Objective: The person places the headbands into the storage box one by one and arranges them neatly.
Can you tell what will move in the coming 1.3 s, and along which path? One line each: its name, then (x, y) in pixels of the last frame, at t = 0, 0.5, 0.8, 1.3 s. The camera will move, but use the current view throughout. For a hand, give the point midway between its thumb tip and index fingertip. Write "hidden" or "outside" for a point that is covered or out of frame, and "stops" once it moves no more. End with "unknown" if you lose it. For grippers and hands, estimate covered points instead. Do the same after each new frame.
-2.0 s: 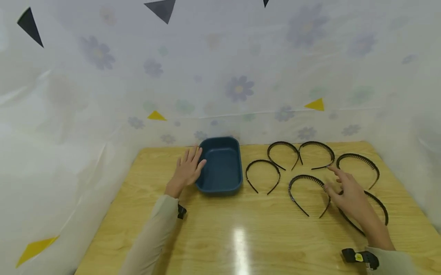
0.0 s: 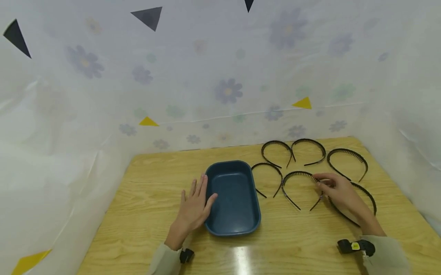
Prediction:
black toothed headband: (302, 189) (302, 188) (301, 183) (292, 176)
right hand: (317, 181) (318, 180) (317, 176) (309, 170)

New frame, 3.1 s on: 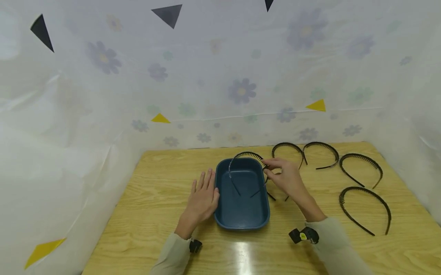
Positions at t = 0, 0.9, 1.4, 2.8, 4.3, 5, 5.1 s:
black toothed headband: (248, 172) (240, 183) (238, 188) stops
right hand: (266, 167) (253, 175) (249, 178) (257, 176) (291, 175) (294, 179) (295, 180)

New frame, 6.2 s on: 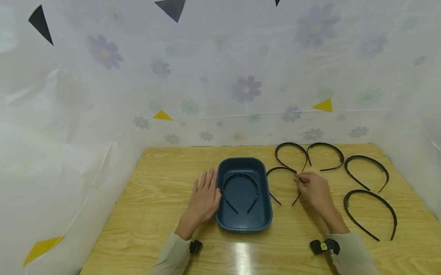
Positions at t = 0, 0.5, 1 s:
thin black headband: (284, 184) (287, 178) (281, 175)

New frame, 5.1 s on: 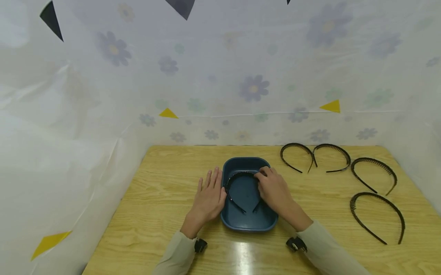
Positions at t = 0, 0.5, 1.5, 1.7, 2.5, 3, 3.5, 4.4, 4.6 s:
right hand: (259, 179) (267, 180) (321, 187) (331, 189) (378, 194) (395, 202) (395, 208) stops

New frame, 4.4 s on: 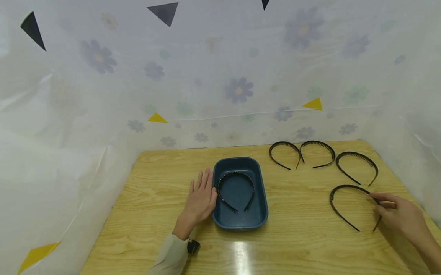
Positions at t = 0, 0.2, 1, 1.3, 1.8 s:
large black toothed headband: (356, 206) (353, 206) (335, 193) (322, 186) (298, 177)
right hand: (376, 200) (374, 200) (354, 189) (342, 182) (317, 172)

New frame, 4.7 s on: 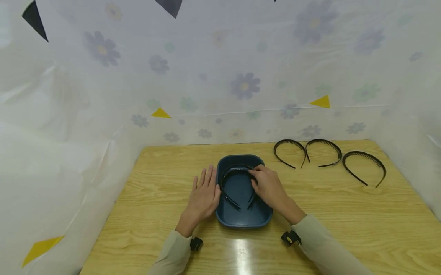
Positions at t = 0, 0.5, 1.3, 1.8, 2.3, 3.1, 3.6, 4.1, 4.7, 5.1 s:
right hand: (252, 176) (252, 178) (253, 180) (251, 179) (257, 174) (285, 169) (318, 159) (341, 155) (359, 155) (372, 152)

